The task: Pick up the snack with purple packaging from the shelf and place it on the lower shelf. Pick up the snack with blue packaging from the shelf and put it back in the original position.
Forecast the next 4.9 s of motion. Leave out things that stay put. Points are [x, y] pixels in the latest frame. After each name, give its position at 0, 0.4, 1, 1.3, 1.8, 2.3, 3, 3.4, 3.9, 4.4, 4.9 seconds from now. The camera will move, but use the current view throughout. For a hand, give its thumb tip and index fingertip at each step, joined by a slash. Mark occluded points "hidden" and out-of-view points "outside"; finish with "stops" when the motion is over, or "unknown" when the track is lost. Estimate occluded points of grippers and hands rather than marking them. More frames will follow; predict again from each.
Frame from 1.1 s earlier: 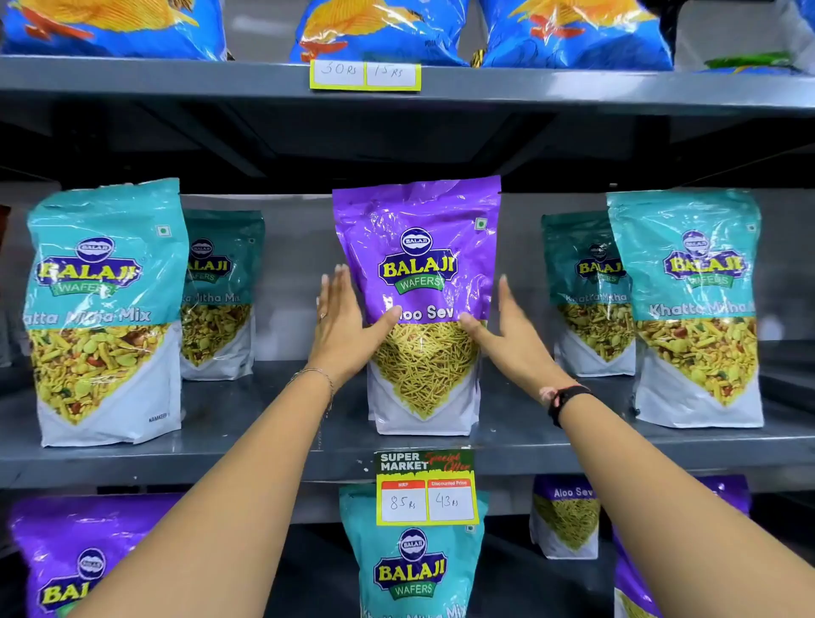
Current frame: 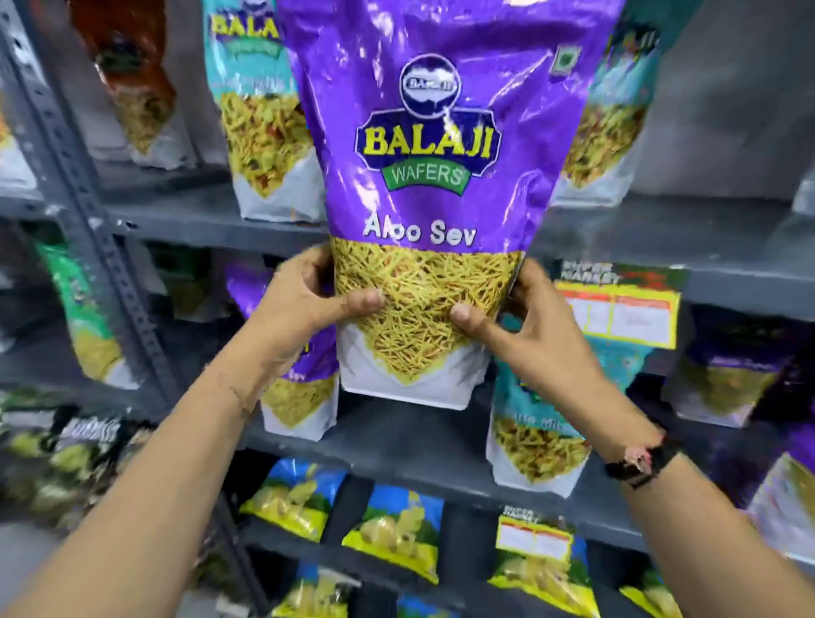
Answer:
purple Balaji Aloo Sev pouch: [427, 191] [400, 339] [417, 362] [416, 360] [425, 373] stops
teal Balaji Khatta Mitha Mix pouch: [545, 410] [545, 410] [545, 410] [545, 410] [545, 410] [544, 405] [638, 283] outside [656, 23] [638, 75] [597, 230]
left hand: [389, 309]/[378, 265] [385, 426]/[371, 382] [406, 422]/[393, 386] [417, 413]/[374, 372] [512, 435]/[484, 378] [524, 450]/[504, 403] [595, 408]/[559, 320] [745, 99]/[636, 65] [611, 92]/[577, 80] [590, 127]/[532, 89] [416, 372]/[384, 342]
right hand: [447, 310]/[469, 261] [415, 418]/[433, 381] [429, 414]/[447, 388] [435, 417]/[468, 378] [565, 433]/[594, 396] [556, 465]/[574, 433] [659, 432]/[694, 370] outside [693, 100]/[717, 86] [684, 142]/[756, 95] [477, 414]/[483, 376]

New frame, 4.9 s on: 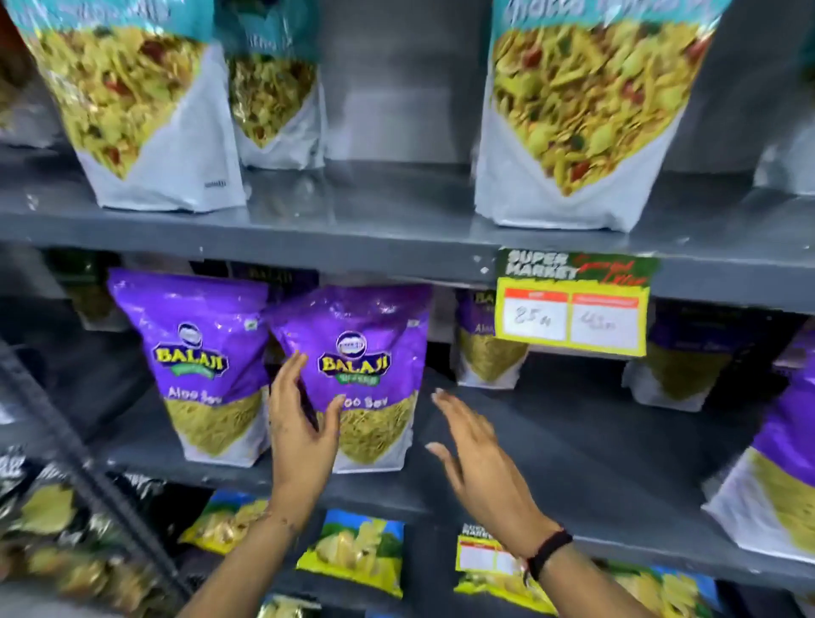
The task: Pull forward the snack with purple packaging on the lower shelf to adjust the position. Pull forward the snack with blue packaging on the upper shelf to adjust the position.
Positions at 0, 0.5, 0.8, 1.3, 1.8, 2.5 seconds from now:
purple Balaji Aloo Sev pouch: [359, 376] [356, 371] [398, 378] [506, 400] [500, 405] [542, 433]
left hand: [347, 389]/[308, 353] [350, 451]/[330, 415] [379, 460]/[369, 421] [480, 479]/[462, 441] [476, 486]/[457, 446] [432, 225]/[401, 172]
right hand: [420, 435]/[428, 387] [387, 445]/[403, 418] [422, 450]/[442, 423] [524, 482]/[545, 448] [521, 486]/[539, 454] [749, 247]/[793, 216]

